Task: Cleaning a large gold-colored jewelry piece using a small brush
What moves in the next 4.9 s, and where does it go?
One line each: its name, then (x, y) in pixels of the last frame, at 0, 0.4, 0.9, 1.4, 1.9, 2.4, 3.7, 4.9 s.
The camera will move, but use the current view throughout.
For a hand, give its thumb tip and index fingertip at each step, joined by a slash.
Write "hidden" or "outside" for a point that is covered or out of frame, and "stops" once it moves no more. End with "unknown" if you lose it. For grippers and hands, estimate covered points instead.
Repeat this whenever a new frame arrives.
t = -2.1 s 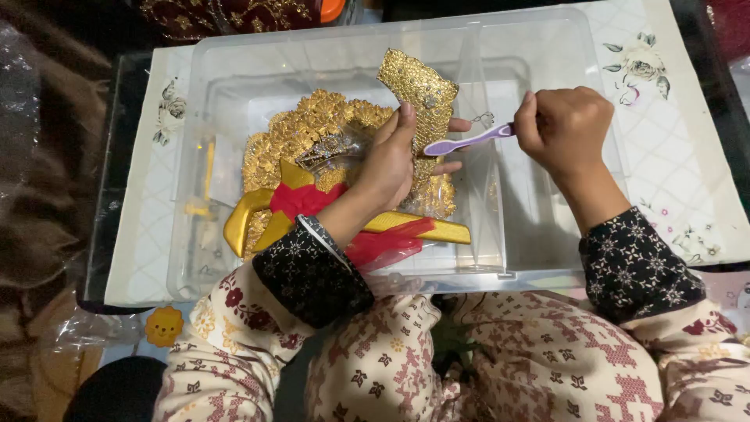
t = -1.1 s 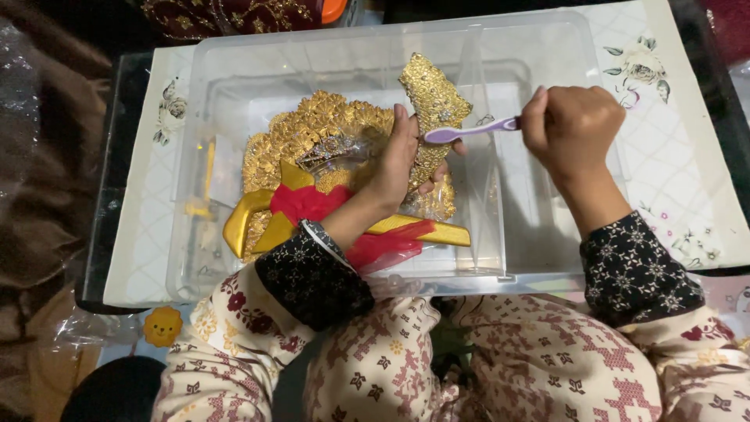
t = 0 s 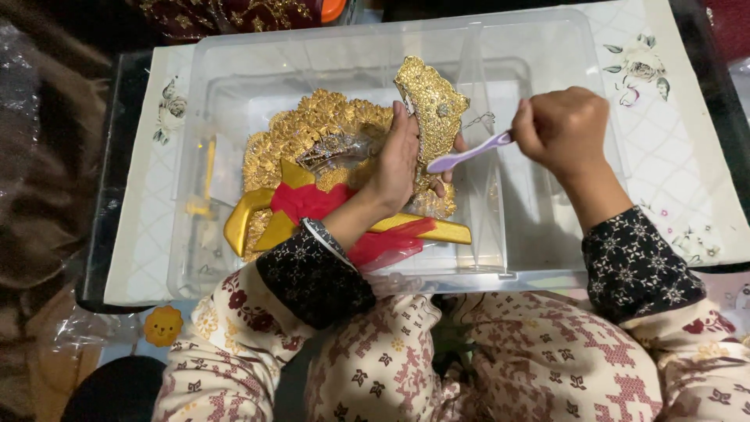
gold textured crescent necklace plate: (436, 115) (428, 115) (425, 112) (419, 111) (431, 114) (431, 111) (442, 119) (457, 117)
purple and white toothbrush: (482, 148) (464, 168) (485, 134) (462, 165) (496, 124) (486, 131) (470, 155) (529, 122)
left hand: (401, 97)/(431, 108) (389, 99)/(444, 115) (392, 102)/(422, 96) (387, 99)/(411, 94) (399, 99)/(423, 100) (392, 103)/(436, 95) (395, 101)/(448, 114) (467, 168)/(470, 146)
right hand: (523, 98)/(543, 135) (501, 119)/(524, 142) (532, 90)/(551, 137) (496, 111)/(522, 144) (549, 83)/(554, 127) (534, 83)/(529, 122) (504, 105)/(525, 140) (570, 75)/(560, 114)

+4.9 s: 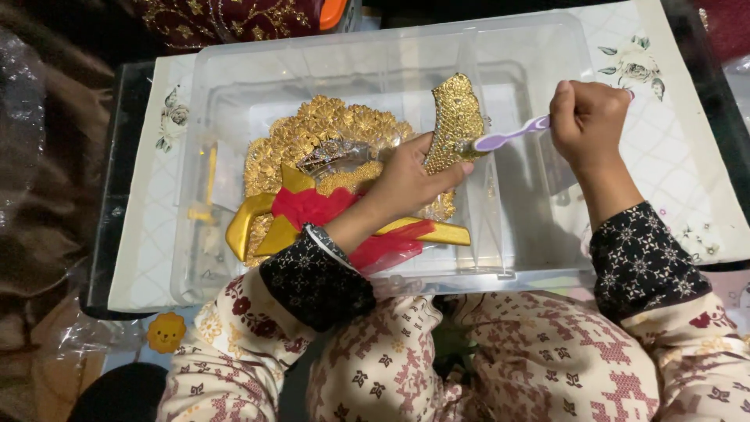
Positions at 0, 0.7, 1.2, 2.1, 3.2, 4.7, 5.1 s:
gold textured crescent necklace plate: (455, 124) (456, 130) (456, 131) (447, 134) (450, 130) (455, 143) (450, 136)
purple and white toothbrush: (525, 129) (520, 129) (527, 121) (517, 116) (503, 141) (506, 113) (511, 112)
left hand: (465, 173)/(468, 152) (462, 179)/(469, 154) (460, 164)/(446, 177) (458, 155)/(435, 183) (456, 168)/(441, 173) (463, 167)/(422, 185) (454, 164)/(439, 181)
right hand: (564, 83)/(556, 120) (566, 83)/(554, 123) (574, 77)/(562, 117) (564, 77)/(560, 124) (542, 93)/(537, 132) (560, 76)/(555, 126) (563, 75)/(562, 126)

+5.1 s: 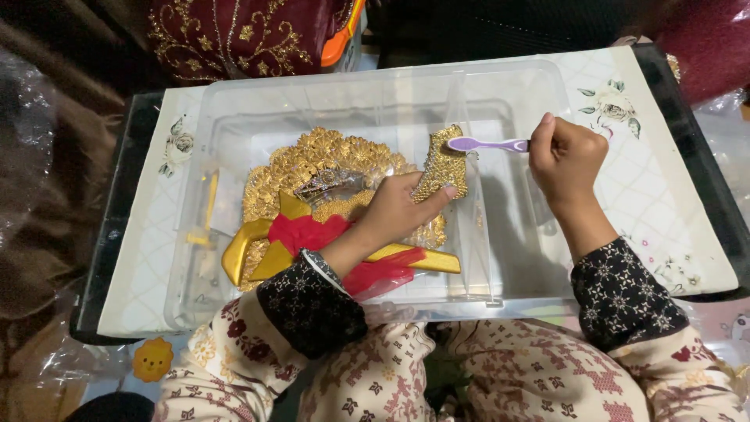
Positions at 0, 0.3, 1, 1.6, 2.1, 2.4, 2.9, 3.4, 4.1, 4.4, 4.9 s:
gold textured crescent necklace plate: (444, 166) (443, 165) (441, 165) (425, 171) (426, 190) (432, 189) (437, 196) (436, 195) (433, 189) (434, 189) (439, 186)
purple and white toothbrush: (502, 145) (501, 153) (468, 203) (455, 210) (460, 174) (486, 154) (482, 169) (489, 152) (480, 158) stops
left hand: (448, 193)/(433, 209) (449, 185)/(432, 214) (433, 173)/(437, 173) (408, 147)/(413, 139) (419, 168)/(416, 144) (430, 180)/(433, 153) (436, 186)/(443, 161) (435, 180)/(442, 169) (433, 176)/(441, 162) (432, 174)/(440, 164) (438, 177)/(444, 161)
right hand: (549, 113)/(549, 160) (538, 117)/(543, 160) (455, 176)/(460, 178) (450, 181)/(450, 185) (478, 159)/(480, 170) (517, 125)/(537, 159) (515, 132)/(538, 169) (523, 120)/(538, 161) (512, 128)/(532, 164) stops

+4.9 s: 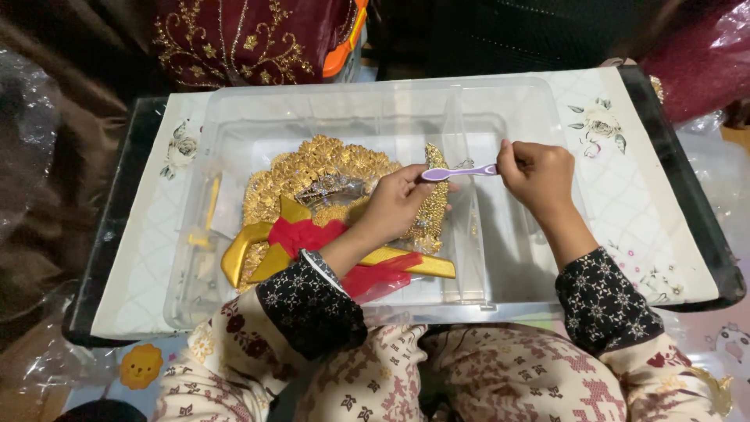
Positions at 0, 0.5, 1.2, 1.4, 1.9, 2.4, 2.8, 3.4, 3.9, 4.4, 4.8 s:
purple and white toothbrush: (473, 171) (482, 163) (488, 164) (485, 170) (478, 170) (475, 172) (474, 173) (477, 186) (474, 166) (473, 167) (479, 154)
right hand: (506, 143)/(521, 180) (516, 137)/(528, 176) (520, 137)/(532, 176) (515, 141)/(529, 178) (516, 137)/(528, 173) (510, 139)/(525, 175) (508, 139)/(523, 177) (500, 156)/(517, 185) (508, 143)/(517, 175) (507, 141)/(513, 173) (518, 136)/(519, 170)

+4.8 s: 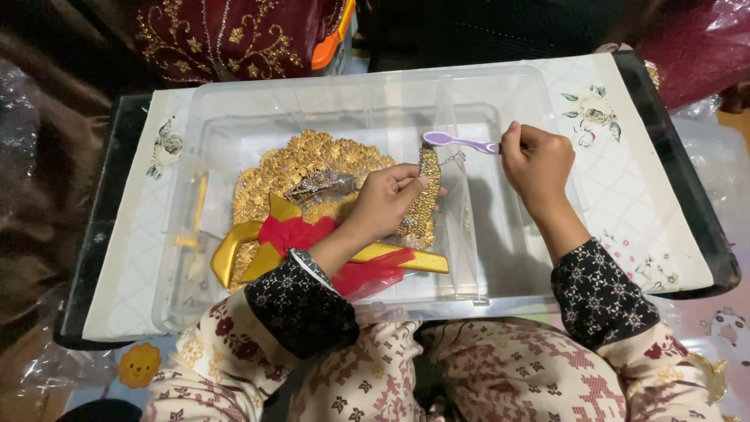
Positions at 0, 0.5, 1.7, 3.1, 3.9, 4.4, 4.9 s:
purple and white toothbrush: (473, 144) (467, 166) (480, 150) (490, 140) (470, 156) (463, 172) (477, 167)
right hand: (513, 125)/(514, 159) (495, 139)/(507, 170) (513, 129)/(519, 163) (520, 124)/(511, 158) (510, 131)/(509, 165) (491, 144)/(500, 175) (504, 145)/(510, 170)

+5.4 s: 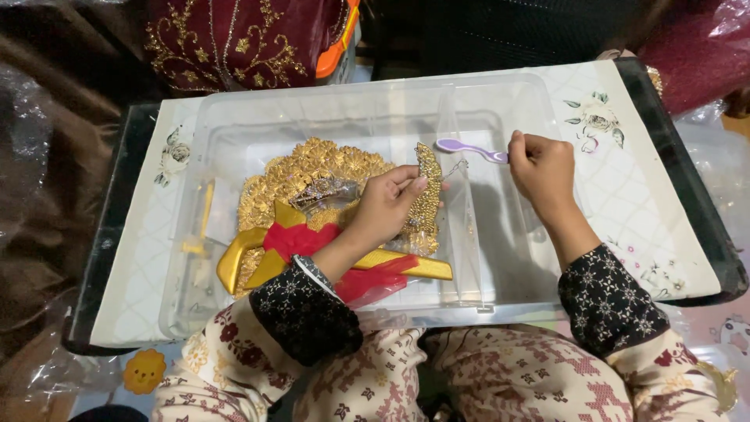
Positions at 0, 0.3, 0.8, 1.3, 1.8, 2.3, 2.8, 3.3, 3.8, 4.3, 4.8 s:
gold textured crescent necklace plate: (428, 193) (427, 192) (412, 181) (419, 178) (409, 172) (416, 162) (417, 164) (427, 167) (429, 171) (425, 154) (403, 141)
purple and white toothbrush: (484, 152) (491, 145) (437, 210) (438, 209) (422, 234) (428, 214) (441, 208) (446, 205) (439, 209) (443, 215) (456, 178)
left hand: (422, 182)/(431, 176) (424, 180)/(431, 177) (399, 161)/(406, 163) (393, 155)/(399, 161) (394, 155)/(402, 160) (400, 160)/(413, 135) (396, 161)/(412, 137) (385, 148)/(418, 161) (397, 151)/(432, 167) (412, 173)/(425, 154) (395, 161)/(407, 141)
right hand: (516, 136)/(515, 168) (520, 137)/(516, 165) (439, 193)/(434, 196) (449, 184)/(447, 188) (441, 195)/(448, 200) (453, 176)/(450, 174) (465, 167)/(459, 165) (478, 163)/(472, 163) (466, 164)/(459, 171) (465, 164)/(458, 152) (486, 155)/(495, 189)

